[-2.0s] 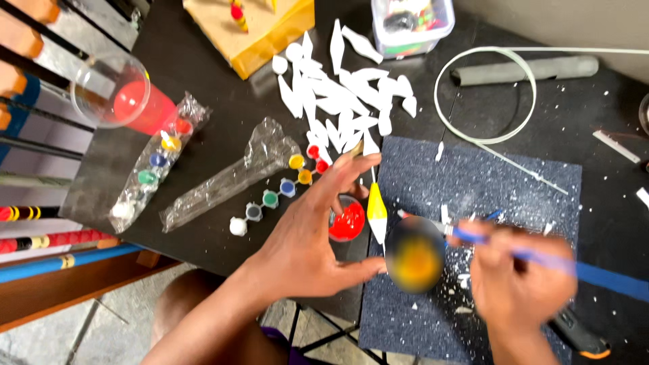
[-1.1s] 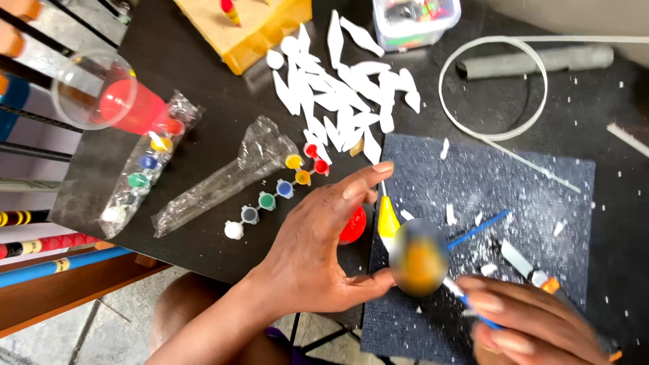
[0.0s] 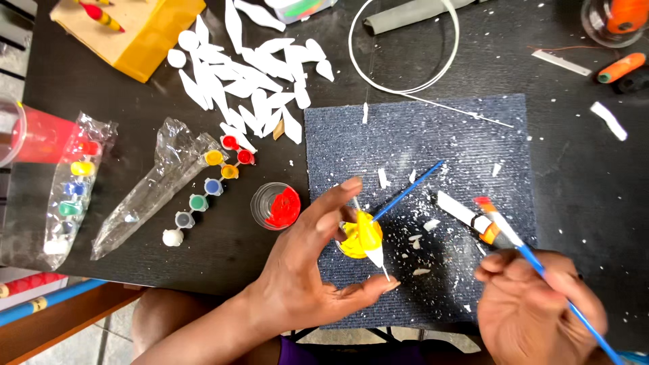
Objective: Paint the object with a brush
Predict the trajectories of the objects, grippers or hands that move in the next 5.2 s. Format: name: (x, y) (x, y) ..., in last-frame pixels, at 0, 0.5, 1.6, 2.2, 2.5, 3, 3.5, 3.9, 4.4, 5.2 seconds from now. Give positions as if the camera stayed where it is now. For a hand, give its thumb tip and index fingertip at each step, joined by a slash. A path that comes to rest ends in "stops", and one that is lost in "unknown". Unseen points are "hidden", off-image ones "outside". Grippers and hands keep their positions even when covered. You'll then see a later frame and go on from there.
yellow and white fishing float: (369, 238) (390, 268) (407, 268) (398, 285) (385, 280) (356, 280) (328, 279) (350, 275) (349, 276) (351, 281)
blue paintbrush with red-tipped bristles: (548, 278) (471, 284) (495, 280) (480, 299) (513, 312) (511, 290) (503, 337) (501, 326) (500, 323) (508, 338)
left hand: (390, 283)/(359, 208) (409, 293)/(356, 300) (346, 270)/(377, 243) (360, 289)/(421, 252) (344, 304)/(398, 235) (300, 321)/(366, 211) (252, 317)/(345, 196) (287, 305)/(359, 197) (285, 302)/(360, 198) (287, 308)/(365, 198)
right hand: (540, 303)/(559, 281) (419, 303)/(459, 268) (445, 281)/(474, 258) (434, 290)/(463, 279) (498, 319)/(490, 293) (517, 294)/(494, 274) (493, 354)/(463, 321) (481, 330)/(457, 309) (478, 321)/(460, 307) (483, 332)/(460, 315)

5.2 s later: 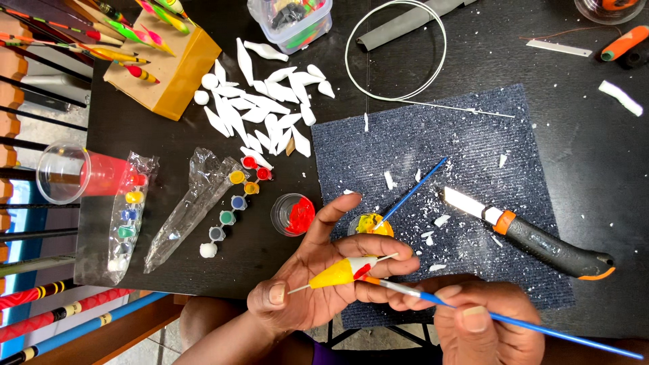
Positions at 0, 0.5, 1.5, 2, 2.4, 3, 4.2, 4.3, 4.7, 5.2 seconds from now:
yellow and white fishing float: (343, 272) (340, 273) (342, 278) (342, 281) (338, 280) (336, 286) (340, 285) (342, 286) stops
blue paintbrush with red-tipped bristles: (497, 317) (502, 316) (492, 327) (491, 324) (498, 326) (501, 331) (498, 344) (496, 345) (497, 344) (495, 334)
left hand: (284, 294)/(355, 199) (283, 296)/(353, 199) (284, 298)/(357, 200) (284, 302)/(355, 201) (279, 300)/(353, 200) (275, 304)/(352, 204) (282, 302)/(353, 202) (283, 306)/(356, 202) (285, 314)/(360, 204) (281, 313)/(358, 203)
right hand: (472, 313)/(452, 299) (471, 305)/(454, 288) (465, 320)/(444, 306) (456, 309)/(436, 299) (466, 313)/(446, 298) (476, 324)/(455, 306) (478, 340)/(451, 323) (476, 340)/(447, 323) (477, 340)/(449, 323) (473, 332)/(445, 311)

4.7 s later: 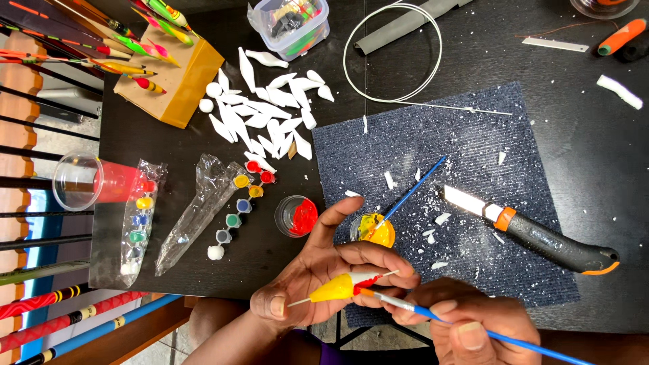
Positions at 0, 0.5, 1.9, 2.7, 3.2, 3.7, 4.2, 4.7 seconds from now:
yellow and white fishing float: (345, 286) (343, 286) (339, 261) (342, 288) (338, 290) (352, 299) (360, 299) (366, 292)
blue paintbrush with red-tipped bristles: (491, 335) (490, 326) (473, 322) (496, 319) (455, 308) (454, 318) (452, 313) (457, 307)
left hand: (286, 308)/(359, 203) (283, 307)/(357, 202) (282, 273)/(355, 198) (283, 311)/(355, 201) (278, 304)/(359, 196) (291, 322)/(364, 199) (296, 328)/(366, 202) (307, 317)/(368, 202)
right hand: (471, 331)/(445, 315) (468, 324)/(442, 305) (445, 308)/(430, 295) (465, 310)/(444, 294) (425, 297)/(434, 304) (412, 296)/(422, 303) (411, 288)/(425, 294) (418, 279)/(423, 275)

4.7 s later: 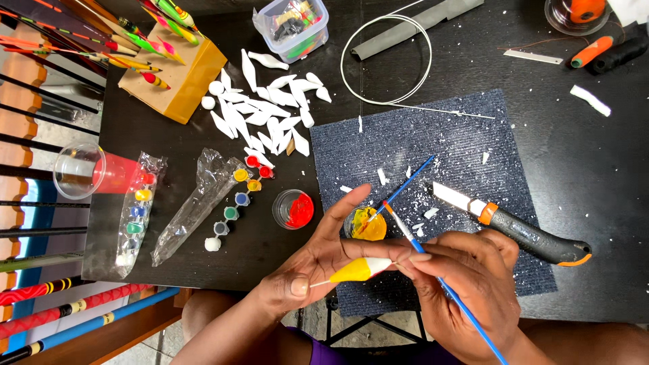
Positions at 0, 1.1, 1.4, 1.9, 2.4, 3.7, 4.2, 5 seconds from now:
yellow and white fishing float: (362, 270) (373, 257) (381, 240) (388, 233) (384, 217) (377, 219) stops
blue paintbrush with red-tipped bristles: (444, 285) (474, 285) (490, 279) (497, 264) (513, 304) (506, 270) (502, 270) (511, 262)
left hand: (310, 283)/(365, 189) (322, 265)/(362, 198) (333, 255)/(335, 234) (349, 237)/(350, 231) (347, 226)/(348, 224) (342, 222)/(340, 224) stops
right hand: (409, 262)/(414, 257) (420, 256)/(431, 244) (427, 244)/(441, 232) (435, 235)/(455, 223) (507, 330)/(493, 283) (484, 256)/(479, 249) (476, 257)/(469, 250) (477, 247)/(470, 241)

